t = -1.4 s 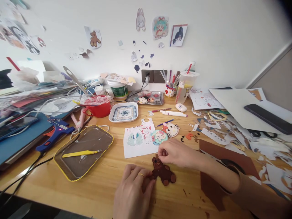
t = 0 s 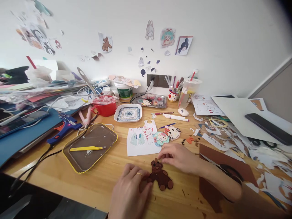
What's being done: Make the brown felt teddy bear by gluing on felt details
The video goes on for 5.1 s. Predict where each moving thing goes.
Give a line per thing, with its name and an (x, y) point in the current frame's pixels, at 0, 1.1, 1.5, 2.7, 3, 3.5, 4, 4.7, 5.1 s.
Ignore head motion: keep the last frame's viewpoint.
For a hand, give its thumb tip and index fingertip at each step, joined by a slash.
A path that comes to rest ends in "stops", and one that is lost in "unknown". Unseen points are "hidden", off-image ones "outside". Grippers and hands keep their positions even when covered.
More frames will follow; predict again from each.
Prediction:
black-handled scissors: (227, 170) (227, 170) (227, 170) (227, 170) (227, 172) (228, 175) (231, 177) hidden hidden
tiny brown felt piece: hidden hidden hidden hidden hidden (141, 173) (126, 187) outside outside
left hand: (147, 180)/(149, 178) (147, 182)/(150, 178) (147, 182)/(149, 178) (147, 182)/(150, 180) (147, 183)/(150, 179) (139, 175)/(140, 174) (126, 191)/(122, 186) outside outside
right hand: (162, 160)/(158, 161) (161, 161)/(160, 167) (162, 159)/(162, 162) (213, 165)/(208, 164) (226, 172)/(218, 164) (239, 182)/(230, 166) (240, 178)/(228, 162) unknown

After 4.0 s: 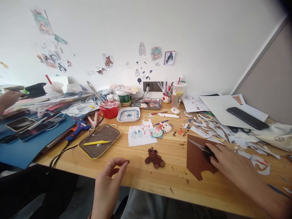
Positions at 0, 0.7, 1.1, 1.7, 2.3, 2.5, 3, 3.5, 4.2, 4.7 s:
black-handled scissors: (206, 152) outside outside outside outside outside outside outside outside outside
tiny brown felt piece: (129, 162) (164, 197) (165, 198) (166, 200) (168, 200) (167, 199) (166, 197) stops
left hand: (128, 162)/(125, 162) (164, 193)/(159, 190) (168, 196)/(162, 196) (167, 198)/(163, 200) (169, 198)/(165, 199) (170, 198)/(165, 200) (168, 197)/(165, 199) (169, 198)/(164, 199) (168, 197)/(165, 197) (167, 193)/(163, 196)
right hand: (216, 155)/(209, 145) outside/(177, 215) unknown

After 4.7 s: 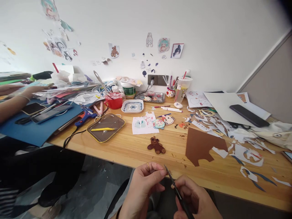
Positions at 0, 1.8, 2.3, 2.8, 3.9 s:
black-handled scissors: (177, 193) (179, 194) (180, 195) (205, 152) (201, 145)
tiny brown felt piece: (166, 172) (168, 176) (168, 178) hidden hidden
left hand: (168, 169)/(164, 171) (169, 176)/(165, 175) (168, 177)/(164, 175) (148, 145)/(150, 146) (170, 119)/(171, 115)
right hand: outside/(176, 195) outside/(178, 200) outside/(180, 200) (201, 158)/(203, 149) (144, 134)/(135, 124)

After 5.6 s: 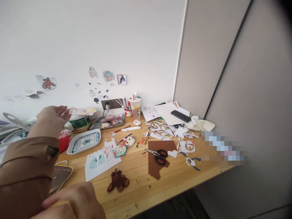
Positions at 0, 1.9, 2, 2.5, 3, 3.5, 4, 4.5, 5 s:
Hello Kitty cutout: (129, 142) (129, 142) (129, 142) (129, 142) (129, 138) (124, 133) (126, 134) stops
left hand: (62, 99)/(62, 99) (77, 115)/(80, 114) (95, 134)/(97, 135) (120, 155)/(117, 143) (119, 155)/(119, 143) (122, 133)/(121, 127) (122, 133)/(122, 125) (121, 134)/(123, 129) (118, 129)/(120, 129)

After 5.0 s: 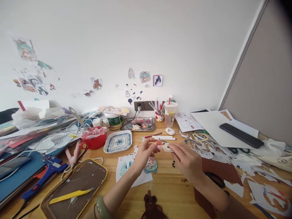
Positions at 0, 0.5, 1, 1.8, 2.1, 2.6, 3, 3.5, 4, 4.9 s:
Hello Kitty cutout: (166, 147) (160, 146) (166, 142) (163, 147) (164, 147) (159, 143) (158, 144) (162, 145) (165, 154) (155, 144)
left hand: (158, 142)/(157, 141) (156, 147)/(155, 136) (154, 144)/(153, 137) (157, 147)/(156, 147) (158, 148)/(157, 148) (155, 150)/(157, 150) (157, 161)/(164, 160) (160, 163)/(164, 157) (156, 146)/(158, 144) (152, 145)/(150, 141)
right hand: (174, 151)/(167, 146) (172, 145)/(165, 142) (168, 147)/(165, 147) (165, 155)/(165, 135) (166, 152)/(165, 138) (170, 145)/(169, 137) (168, 144)/(166, 142) (170, 143)/(169, 143) (169, 145)/(167, 146) (164, 143)/(164, 141)

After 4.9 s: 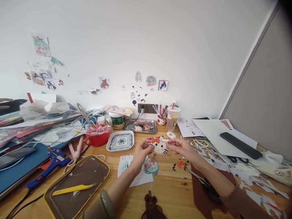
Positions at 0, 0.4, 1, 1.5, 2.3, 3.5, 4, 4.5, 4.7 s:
Hello Kitty cutout: (159, 146) (158, 145) (163, 132) (161, 125) stops
teal-haired girl cutout: (151, 166) (151, 166) (151, 166) (151, 166) (151, 166) (151, 166) (151, 166) (151, 168) (152, 159)
left hand: (155, 146)/(153, 143) (153, 145)/(151, 142) (142, 141)/(142, 140) (145, 143)/(147, 143) (146, 144)/(147, 146) (142, 140)/(142, 140) (143, 169)/(144, 164) (145, 173)/(146, 160) (146, 160)/(145, 148)
right hand: (167, 146)/(166, 144) (162, 147)/(163, 148) (166, 133)/(167, 133) (164, 127)/(166, 127) (162, 127)/(163, 127) (178, 166)/(174, 167) (162, 172)/(159, 162) (152, 161)/(151, 158) (154, 155)/(153, 151)

